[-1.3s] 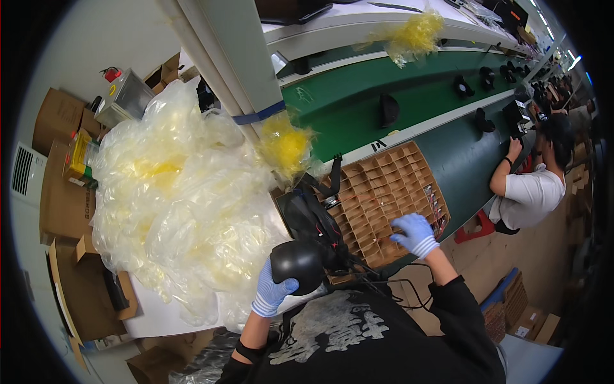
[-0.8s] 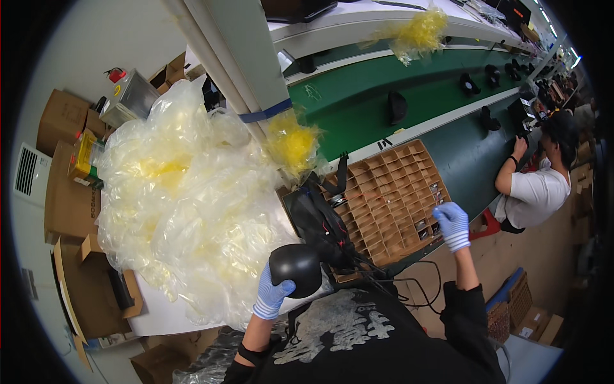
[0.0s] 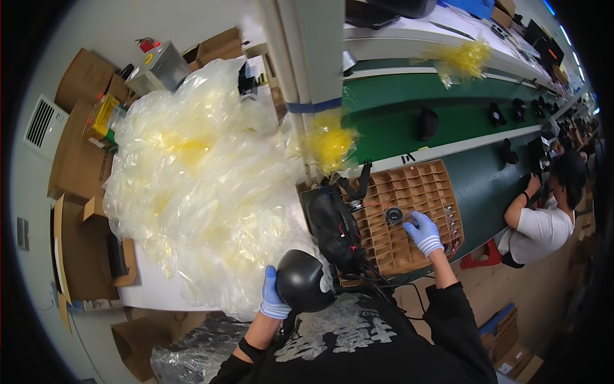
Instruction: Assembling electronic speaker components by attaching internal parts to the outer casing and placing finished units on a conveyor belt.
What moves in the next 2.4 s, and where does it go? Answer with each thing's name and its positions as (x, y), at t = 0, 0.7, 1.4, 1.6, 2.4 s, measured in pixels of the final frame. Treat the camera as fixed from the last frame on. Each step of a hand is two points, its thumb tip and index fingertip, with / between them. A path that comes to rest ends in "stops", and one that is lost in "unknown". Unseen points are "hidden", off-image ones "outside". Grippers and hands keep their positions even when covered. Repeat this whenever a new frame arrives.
black plastic speaker casing: (305, 280) (305, 320) (322, 332) (308, 337) (316, 280)
small round speaker driver with red wire: (394, 216) (395, 228) (395, 237) (390, 229) (359, 263)
left hand: (267, 265)/(300, 259) (256, 284)/(300, 309) (306, 339)/(326, 258) (282, 330)/(300, 262) (295, 277)/(315, 260)
right hand: (406, 225)/(412, 214) (400, 236)/(400, 228) (397, 242)/(397, 226) (401, 231)/(395, 214) (361, 285)/(359, 246)

